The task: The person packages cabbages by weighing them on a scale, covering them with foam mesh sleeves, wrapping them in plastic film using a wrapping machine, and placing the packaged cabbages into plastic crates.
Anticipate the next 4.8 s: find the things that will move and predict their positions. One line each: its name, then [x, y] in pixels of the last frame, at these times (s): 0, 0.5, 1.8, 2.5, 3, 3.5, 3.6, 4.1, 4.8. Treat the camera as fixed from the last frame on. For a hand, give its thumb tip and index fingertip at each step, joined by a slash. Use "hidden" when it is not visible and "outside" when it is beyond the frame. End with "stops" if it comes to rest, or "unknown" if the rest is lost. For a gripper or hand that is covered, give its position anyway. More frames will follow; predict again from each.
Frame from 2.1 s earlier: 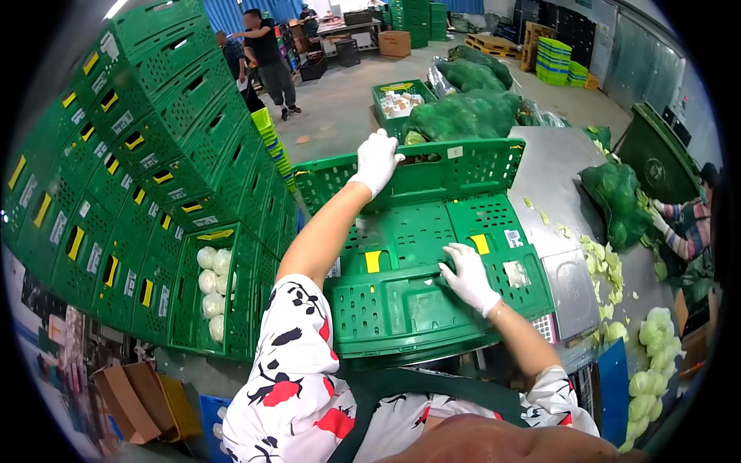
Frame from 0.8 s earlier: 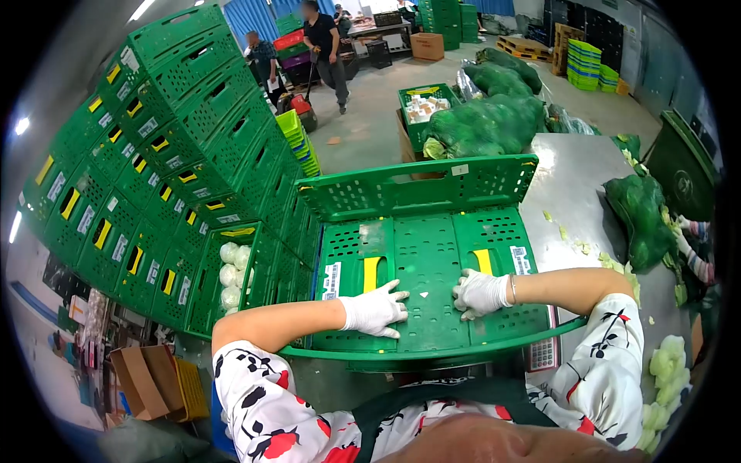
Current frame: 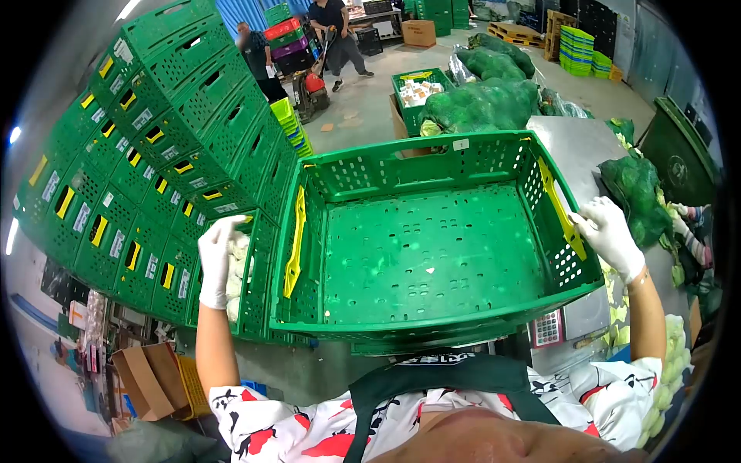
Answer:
green folding crate: [428, 243] [461, 243] stops
pale green cabbage: hidden hidden [618, 341] [590, 293] [598, 289] [598, 289] [598, 289] [582, 292] [620, 373]
white foam mesh sleeve: hidden hidden hidden [631, 457] [594, 400] [587, 370] [600, 350] [574, 291] [615, 371]
left hand: [231, 222]/[241, 218] [336, 351]/[340, 356] [628, 347]/[624, 321] [602, 294]/[589, 275] [610, 366]/[613, 361] [575, 368]/[574, 364] [595, 332]/[598, 336] [563, 272]/[561, 281] [635, 349]/[637, 356]
right hand: [577, 219]/[587, 225] [584, 338]/[584, 340] [622, 445]/[626, 441] [657, 419]/[656, 415] [619, 361]/[625, 359] [637, 354]/[627, 347] [634, 347]/[622, 339] [603, 281]/[598, 287] [637, 388]/[638, 379]

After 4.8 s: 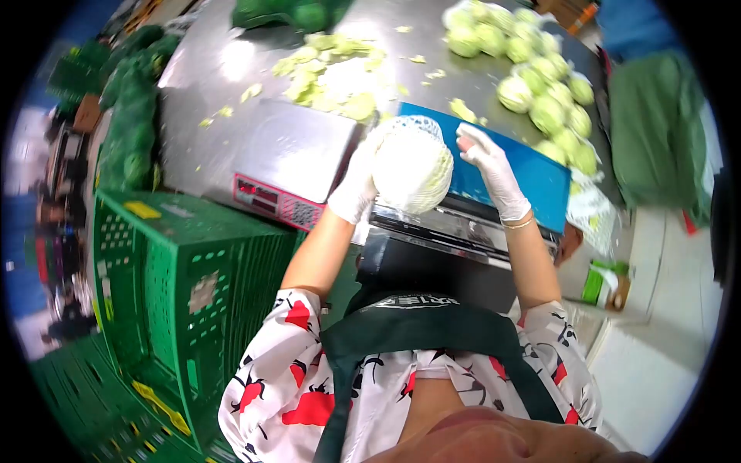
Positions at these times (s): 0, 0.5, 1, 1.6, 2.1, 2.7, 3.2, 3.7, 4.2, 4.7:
pale green cabbage: [411, 168] [496, 180] [494, 181] [488, 175] [460, 302] [447, 285] [426, 310] [410, 334] [107, 304] hidden
white foam mesh sleeve: [412, 162] [494, 177] [494, 180] [489, 171] [460, 299] [447, 285] [426, 309] [410, 334] [107, 304] hidden
clear plastic film: hidden hidden [460, 225] [480, 188] [458, 281] [447, 285] [425, 310] [407, 333] [109, 307] hidden
left hand: [389, 129]/[411, 124] [450, 143]/[446, 120] [416, 211]/[417, 191] [486, 206]/[494, 135] [466, 292]/[455, 303] [406, 295]/[418, 278] [409, 317]/[410, 311] [433, 321]/[449, 309] [137, 299]/[126, 288] [338, 108]/[320, 81]
right hand: [467, 147]/[462, 128] [514, 190]/[520, 176] [525, 239]/[530, 231] [499, 206]/[519, 150] [490, 294]/[473, 295] [497, 308]/[492, 303] [435, 311]/[428, 307] [450, 308]/[450, 297] [589, 268]/[596, 269] [592, 270]/[603, 260]

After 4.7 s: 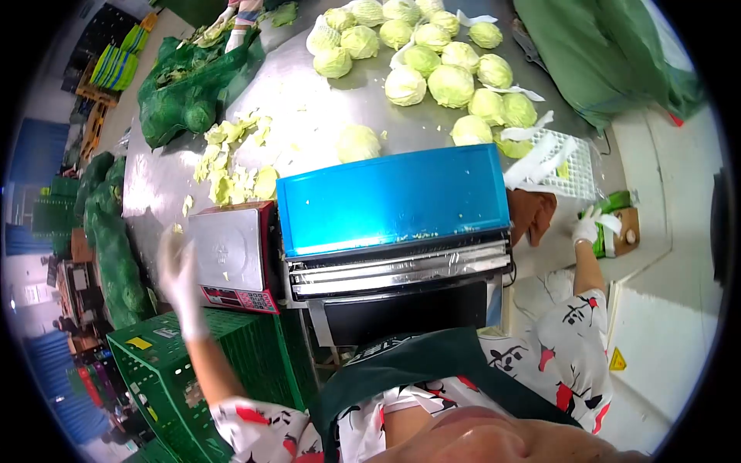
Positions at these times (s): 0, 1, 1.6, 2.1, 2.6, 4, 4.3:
pale green cabbage: [358, 145] [252, 146] [217, 244] [217, 244] [217, 244] [383, 219] [379, 216]
white foam mesh sleeve: [607, 221] [575, 183] [460, 276] [280, 346] [248, 275] [382, 207] [378, 209]
left hand: [193, 247]/[175, 229] [235, 149]/[241, 144] [238, 281]/[214, 262] [224, 328]/[232, 321] [212, 303]/[215, 287] [300, 207]/[294, 187] [313, 279]/[282, 260]
right hand: [585, 223]/[593, 205] [609, 147]/[613, 138] [333, 230]/[333, 231] [267, 346]/[269, 337] [241, 241]/[249, 238] [394, 230]/[410, 191] [453, 255]/[481, 239]

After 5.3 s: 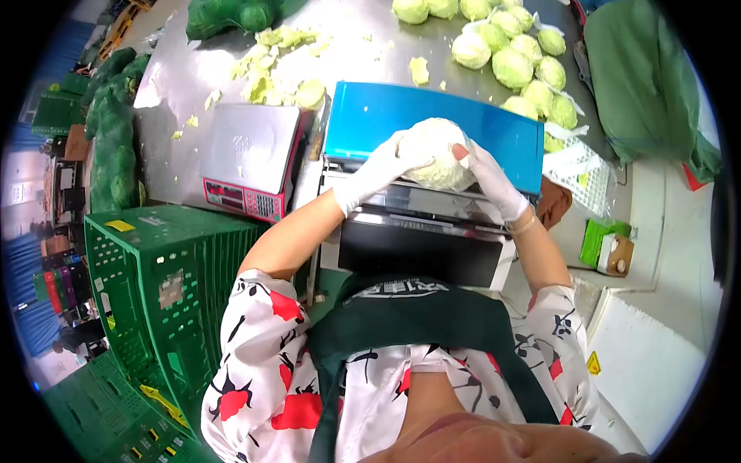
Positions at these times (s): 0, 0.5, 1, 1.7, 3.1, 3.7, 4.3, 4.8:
pale green cabbage: [438, 154] [410, 265] [415, 280] [407, 312] hidden hidden [148, 342] [148, 342]
pale green cabbage: [470, 50] [470, 50] hidden hidden [475, 47] [378, 35] [240, 142] [240, 142]
white foam mesh sleeve: [438, 154] [410, 265] [415, 280] [407, 312] hidden hidden [148, 342] [148, 342]
white foam mesh sleeve: hidden hidden hidden hidden [584, 139] [610, 183] [417, 230] [349, 168]
clear plastic film: [434, 171] [409, 253] [408, 281] [403, 317] hidden hidden [148, 342] [148, 342]
left hand: [429, 165]/[416, 135] [393, 252]/[405, 263] [351, 268]/[359, 265] [413, 268]/[427, 240] [480, 43]/[455, 41] [396, 42]/[370, 19] [264, 157]/[225, 143] [255, 217]/[268, 198]
right hand: [454, 157]/[449, 140] [442, 254]/[419, 265] [471, 282]/[463, 282] [419, 265]/[412, 254] [580, 146]/[583, 126] [622, 137]/[618, 129] [359, 191]/[340, 179] [328, 171]/[308, 169]

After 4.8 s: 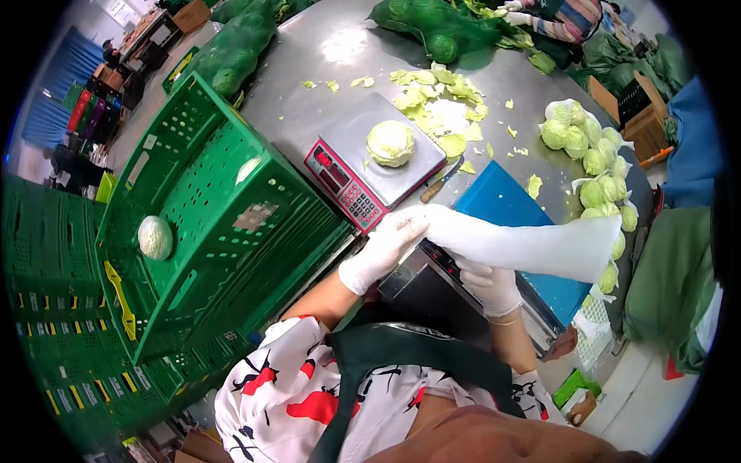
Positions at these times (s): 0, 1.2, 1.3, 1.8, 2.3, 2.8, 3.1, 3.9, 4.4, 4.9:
pale green cabbage: [390, 144] [390, 144] [390, 144] [397, 170] [528, 235] [548, 265] [548, 265] [535, 265] [451, 329] [437, 335]
white foam mesh sleeve: [515, 243] [398, 190] [402, 170] [399, 168] [528, 234] [548, 264] [548, 264] [537, 265] [452, 328] [437, 335]
clear plastic film: hidden hidden hidden hidden hidden hidden [485, 285] [509, 272] [447, 320] [428, 337]
left hand: [431, 226]/[444, 219] [362, 178]/[380, 166] [366, 168]/[373, 155] [372, 147]/[396, 146] [515, 192]/[519, 180] [499, 244]/[505, 210] [471, 255]/[475, 235] [535, 279]/[539, 241] [461, 314]/[453, 329] [426, 302]/[429, 304]
right hand: [486, 231]/[479, 221] [439, 186]/[435, 179] [437, 152]/[440, 154] [427, 136]/[422, 142] [546, 240]/[540, 224] [555, 302]/[573, 304] [539, 324]/[544, 318] [548, 282]/[552, 263] [486, 332]/[465, 327] [482, 369]/[476, 367]

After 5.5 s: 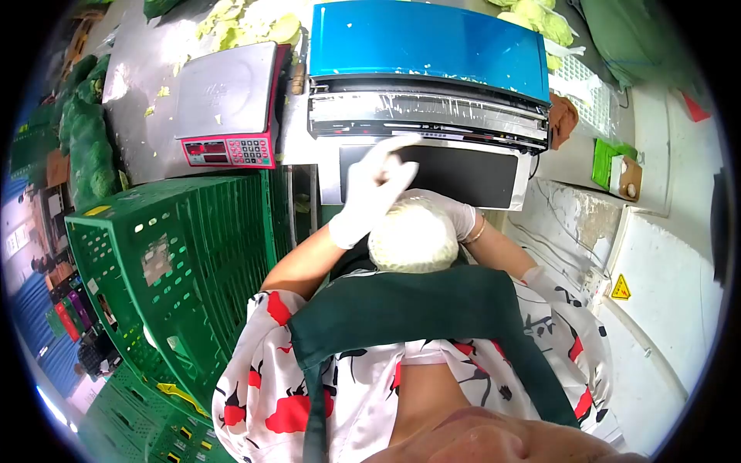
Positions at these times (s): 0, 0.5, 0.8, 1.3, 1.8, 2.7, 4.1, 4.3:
pale green cabbage: [412, 237] [176, 259] [92, 330] [123, 295] stops
pale green cabbage: hidden outside outside outside outside [202, 79] stops
white foam mesh sleeve: [412, 237] [176, 258] [92, 330] [123, 295] stops
white foam mesh sleeve: [572, 90] [572, 90] [552, 81] [577, 95] [596, 67] [362, 101] [238, 73] [231, 76]
clear plastic film: [412, 237] [177, 256] [93, 330] [123, 295] stops
left hand: [408, 172]/[408, 143] [145, 323]/[141, 242] [79, 324]/[68, 352] [287, 19]/outside [267, 8]/[234, 11] [308, 96]/[298, 71] [200, 92]/[215, 83] [195, 100]/[218, 81]
right hand: [403, 222]/[383, 211] [556, 108]/[557, 97] [557, 82]/[556, 77] [540, 73]/[539, 74] [618, 35]/[621, 32] [303, 40]/[302, 42] [252, 37]/[260, 41] [238, 38]/[246, 43]

